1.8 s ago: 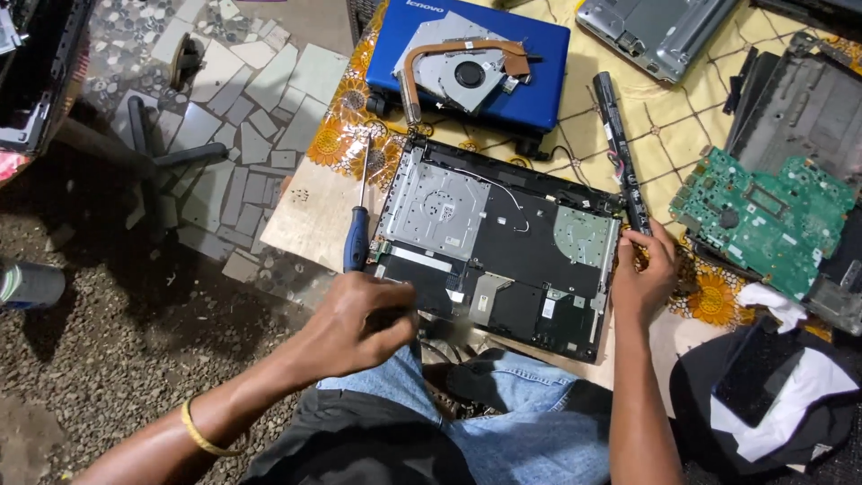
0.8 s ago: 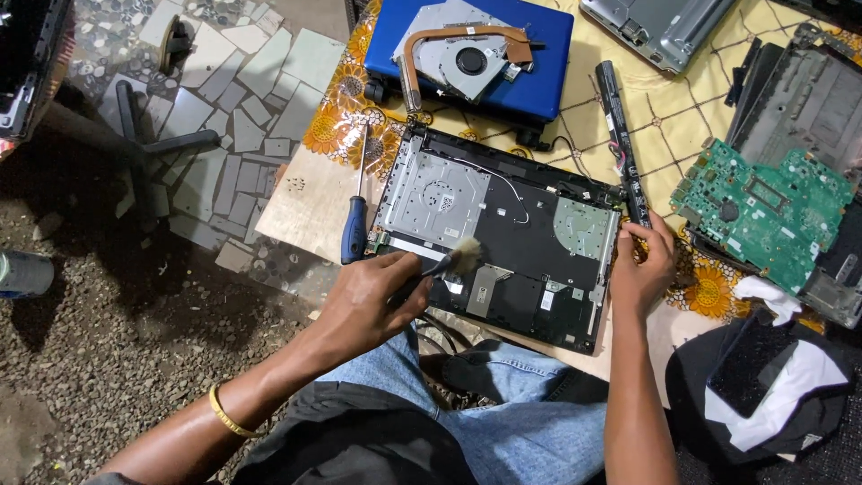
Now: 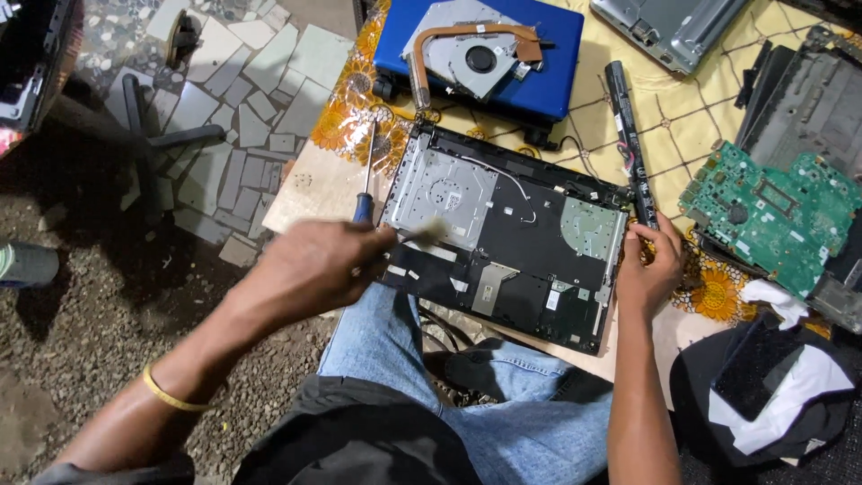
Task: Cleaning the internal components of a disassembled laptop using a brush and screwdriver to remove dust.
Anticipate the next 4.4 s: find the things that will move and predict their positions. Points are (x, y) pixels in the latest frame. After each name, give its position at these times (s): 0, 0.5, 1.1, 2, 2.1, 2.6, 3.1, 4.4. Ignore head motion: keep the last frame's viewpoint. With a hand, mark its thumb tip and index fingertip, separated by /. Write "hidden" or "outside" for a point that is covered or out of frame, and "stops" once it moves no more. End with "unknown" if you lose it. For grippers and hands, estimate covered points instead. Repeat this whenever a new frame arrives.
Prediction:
paintbrush with black handle: (393, 238) (362, 208) (352, 292) (498, 338) (525, 306) (528, 345) (546, 338) (532, 365)
left hand: (376, 257)/(386, 252) (369, 234)/(364, 220) (358, 299)/(352, 298) (476, 350)/(460, 350) (515, 334)/(498, 326) (535, 351)/(512, 357) (548, 353)/(532, 353) (536, 374)/(523, 377)

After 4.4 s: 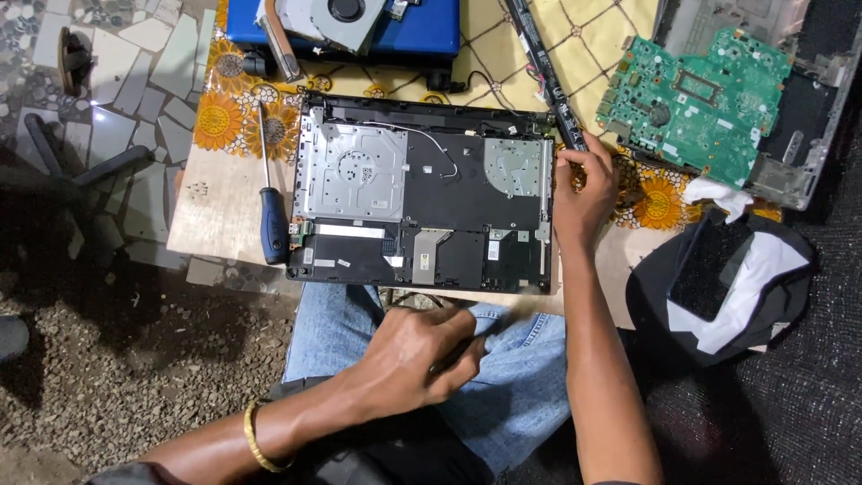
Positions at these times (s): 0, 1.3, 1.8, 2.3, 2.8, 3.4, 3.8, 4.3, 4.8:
paintbrush with black handle: (469, 339) (409, 327) (369, 326) (358, 265) (411, 261) (422, 238) (420, 237) (421, 210) (483, 214)
black smartphone: (710, 265) (726, 257) (727, 260) (733, 256) stops
left hand: (472, 349)/(463, 353) (386, 347)/(378, 354) (348, 343)/(347, 351) (343, 289)/(333, 302) (423, 273)/(410, 256) (432, 264)/(430, 242) (431, 264)/(431, 240) (431, 239)/(436, 208) (512, 234)/(519, 217)
right hand: (561, 165)/(558, 162) (702, 250)/(750, 255) (694, 240)/(750, 270) (698, 242)/(747, 274) (682, 245)/(743, 273) (686, 250)/(752, 271) (688, 249)/(750, 270) (694, 250)/(753, 271) (691, 246)/(763, 266)

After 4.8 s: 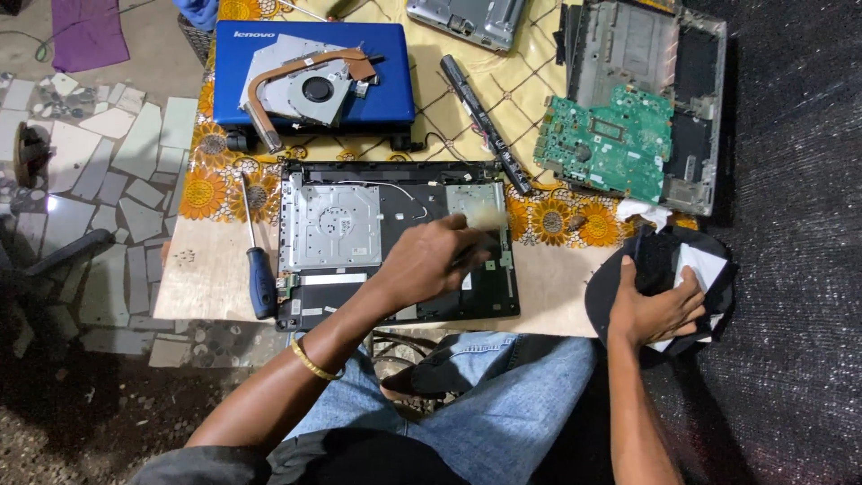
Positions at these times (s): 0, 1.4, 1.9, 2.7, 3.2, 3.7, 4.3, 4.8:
paintbrush with black handle: (455, 240) (427, 193) (396, 203) (467, 179) (455, 161) (441, 183) (415, 204) (390, 238)
black smartphone: (656, 264) (654, 283) stops
left hand: (481, 254)/(486, 241) (438, 196)/(443, 189) (396, 196)/(399, 193) (473, 187)/(479, 178) (466, 170)/(472, 156) (433, 191)/(444, 187) (412, 221)/(420, 200) (383, 258)/(390, 238)
right hand: (624, 261)/(680, 271) (572, 261)/(587, 254) (570, 246)/(582, 257) (579, 231)/(595, 214) (560, 215)/(591, 213) (562, 218)/(583, 211) (561, 209)/(585, 210) (595, 221)/(600, 222)

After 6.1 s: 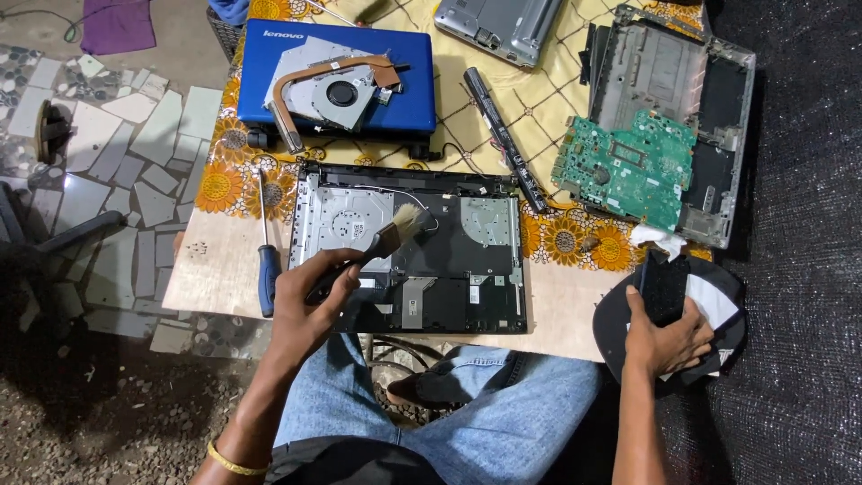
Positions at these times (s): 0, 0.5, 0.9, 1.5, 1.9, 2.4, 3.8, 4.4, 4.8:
paintbrush with black handle: (366, 255) (364, 256) (361, 255) (363, 254) (360, 250) (456, 232) (498, 257) (497, 265) (508, 315)
left hand: (359, 276)/(363, 255) (359, 276)/(361, 257) (357, 276)/(359, 257) (357, 276)/(359, 256) (356, 273)/(352, 244) (467, 241)/(473, 233) (522, 245)/(511, 258) (516, 273)/(502, 280) (521, 325)/(505, 323)
right hand: (628, 293)/(683, 302) (629, 294)/(682, 301) (629, 295)/(684, 298) (630, 297)/(687, 297) (634, 290)/(698, 306) (547, 230)/(553, 229) (547, 219)/(556, 225) stops

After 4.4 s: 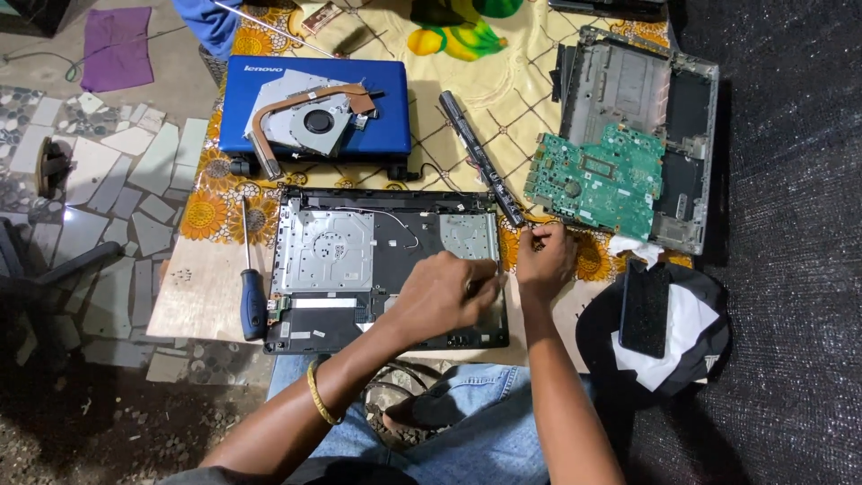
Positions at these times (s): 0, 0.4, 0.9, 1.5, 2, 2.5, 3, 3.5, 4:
paintbrush with black handle: (471, 283) (485, 333) (467, 253) (488, 297) (473, 302) (463, 329) (427, 293) (440, 327) (417, 289)
left hand: (490, 290)/(477, 298) (498, 343)/(483, 341) (484, 259)/(482, 252) (513, 299)/(486, 322) (495, 314)/(496, 307) (491, 311)/(484, 344) (434, 307)/(432, 303) (461, 321)/(442, 340) (403, 305)/(407, 302)

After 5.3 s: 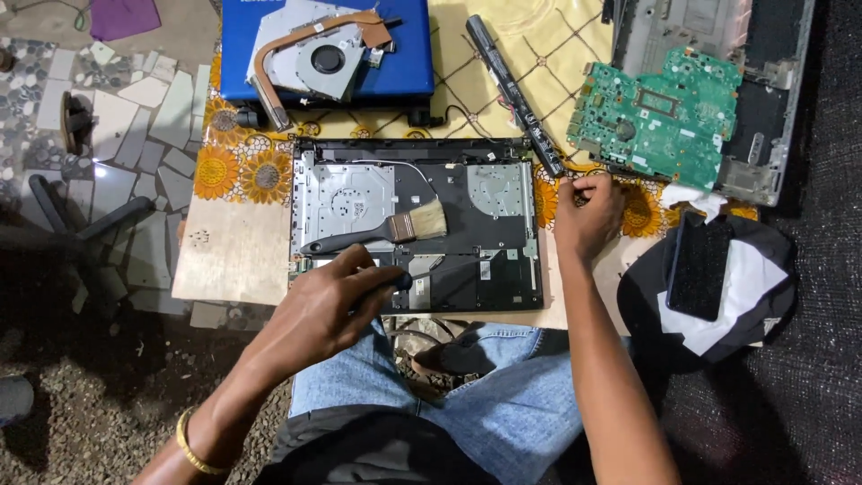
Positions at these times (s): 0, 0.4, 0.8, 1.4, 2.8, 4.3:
blue-handled screwdriver: (408, 279) (407, 272) (408, 269) (412, 276) hidden (431, 253)
left hand: (384, 291)/(400, 279) (388, 283)/(401, 274) (387, 280)/(403, 272) (395, 286)/(407, 285) (444, 224)/(441, 225) (413, 266)/(419, 267)

